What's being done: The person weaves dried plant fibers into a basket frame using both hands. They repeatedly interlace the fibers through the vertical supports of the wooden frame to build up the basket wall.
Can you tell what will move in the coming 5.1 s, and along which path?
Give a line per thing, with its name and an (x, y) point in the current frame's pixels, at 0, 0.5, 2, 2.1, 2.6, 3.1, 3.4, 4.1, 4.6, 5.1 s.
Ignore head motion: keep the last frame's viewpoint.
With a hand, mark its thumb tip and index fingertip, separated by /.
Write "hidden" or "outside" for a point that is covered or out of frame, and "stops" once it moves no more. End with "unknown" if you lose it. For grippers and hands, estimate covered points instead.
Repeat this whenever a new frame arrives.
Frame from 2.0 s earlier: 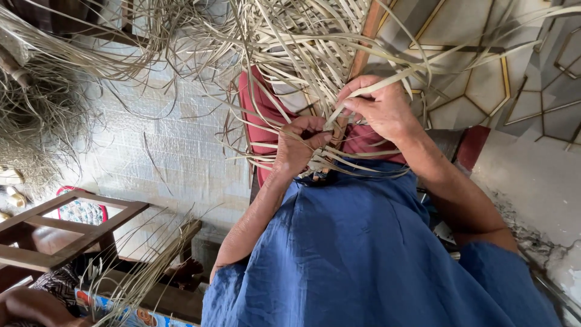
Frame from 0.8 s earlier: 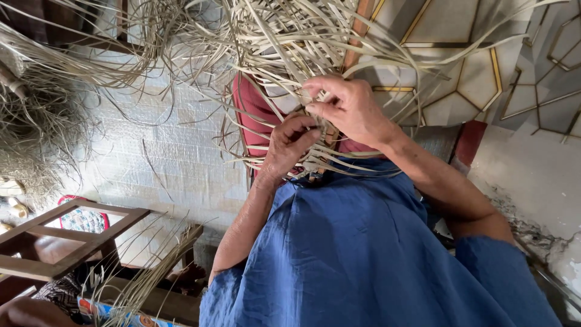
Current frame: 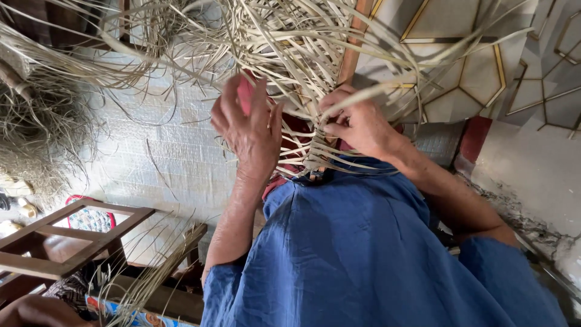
left hand: (283, 101)/(271, 102) (318, 137)/(314, 132) (318, 131)/(314, 118) (316, 131)/(312, 117) (310, 120)/(313, 125) (312, 134)/(315, 130) (314, 140)/(303, 138) (325, 133)/(310, 138) (320, 136)/(311, 142) (319, 134)/(313, 136)
right hand: (323, 131)/(322, 119) (317, 112)/(318, 111) (320, 134)/(326, 130) (319, 136)/(325, 129) (349, 152)/(347, 150) (330, 151)/(334, 140) (328, 153)/(329, 138) (319, 119)/(323, 114) (319, 136)/(319, 122) (325, 114)/(317, 103)

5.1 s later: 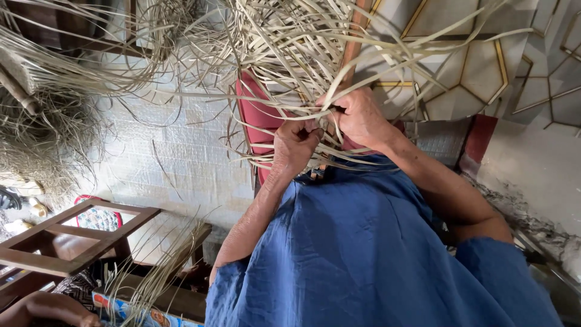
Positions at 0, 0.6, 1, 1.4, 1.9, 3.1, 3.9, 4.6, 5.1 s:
dried plant fiber weaving: (306, 73) (307, 75) (310, 71) (308, 73) (306, 69) (285, 71) (280, 78) (276, 76) (298, 71)
left hand: (319, 131)/(313, 134) (320, 120)/(316, 135) (313, 149)/(304, 159) (321, 130)/(310, 134) (314, 132)/(317, 128) (207, 101)/(207, 117) (239, 115)/(236, 121) (192, 99)/(171, 100) (312, 132)/(312, 130)
right hand: (325, 111)/(317, 100) (331, 144)/(318, 137) (344, 136)/(335, 124) (347, 123)/(331, 112) (351, 104)/(340, 100) (327, 135)/(326, 130) (371, 156)/(372, 164) (386, 16)/outside (362, 152)/(361, 150)

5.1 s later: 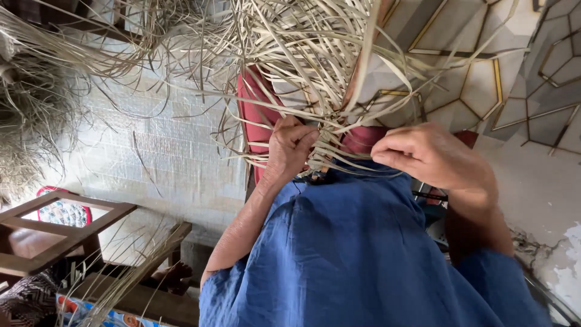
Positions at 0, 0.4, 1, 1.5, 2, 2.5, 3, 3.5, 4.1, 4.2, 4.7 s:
left hand: (319, 134)/(319, 132) (317, 136)/(322, 129) (316, 137)/(322, 135) (322, 137)/(325, 139) (326, 137)/(325, 135) (326, 131)/(324, 140) (329, 129)/(314, 136) (329, 128)/(315, 130) (325, 154)/(329, 151) (319, 140)/(322, 124) (327, 126)/(319, 129)
right hand: (376, 157)/(374, 155) (344, 133)/(352, 139) (339, 107)/(334, 107) (349, 159)/(350, 156) (321, 115)/(319, 114) (329, 112)/(329, 109) (490, 58)/(527, 54) (335, 126)/(328, 116) (330, 128)/(323, 108) (349, 112)/(344, 91) (344, 115)/(342, 101)

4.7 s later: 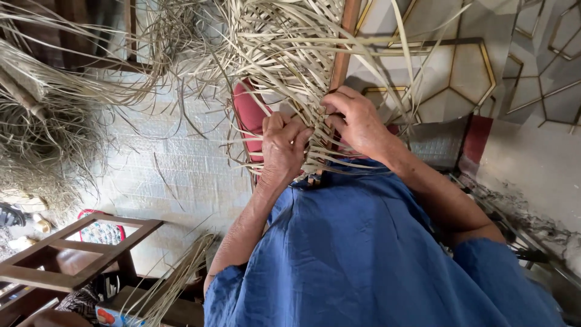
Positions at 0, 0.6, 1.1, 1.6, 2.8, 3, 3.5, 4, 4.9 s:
right hand: (328, 117)/(323, 104) (320, 108)/(313, 108) (308, 117)/(310, 115) (321, 150)/(324, 147) (327, 118)/(312, 113) (318, 110)/(308, 105) (311, 109)/(319, 109) (324, 142)/(332, 135) (323, 106)/(314, 105)

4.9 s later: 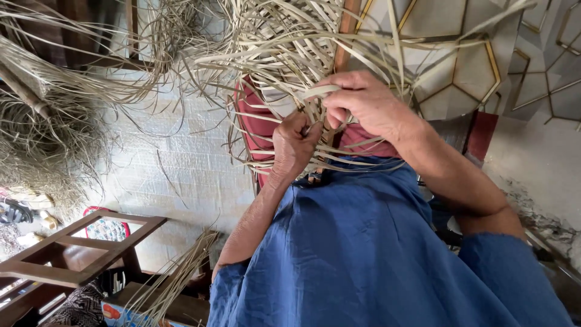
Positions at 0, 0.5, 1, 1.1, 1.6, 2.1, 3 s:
left hand: (319, 125)/(309, 134) (316, 118)/(309, 129) (320, 114)/(311, 135) (321, 115)/(310, 134) (320, 118)/(312, 130) (321, 116)/(315, 122) (323, 116)/(314, 128)
right hand: (323, 103)/(314, 102) (317, 116)/(329, 107) (328, 132)/(341, 128) (331, 126)/(338, 122) (335, 115)/(336, 116) (327, 105)/(322, 88) (330, 101)/(335, 98)

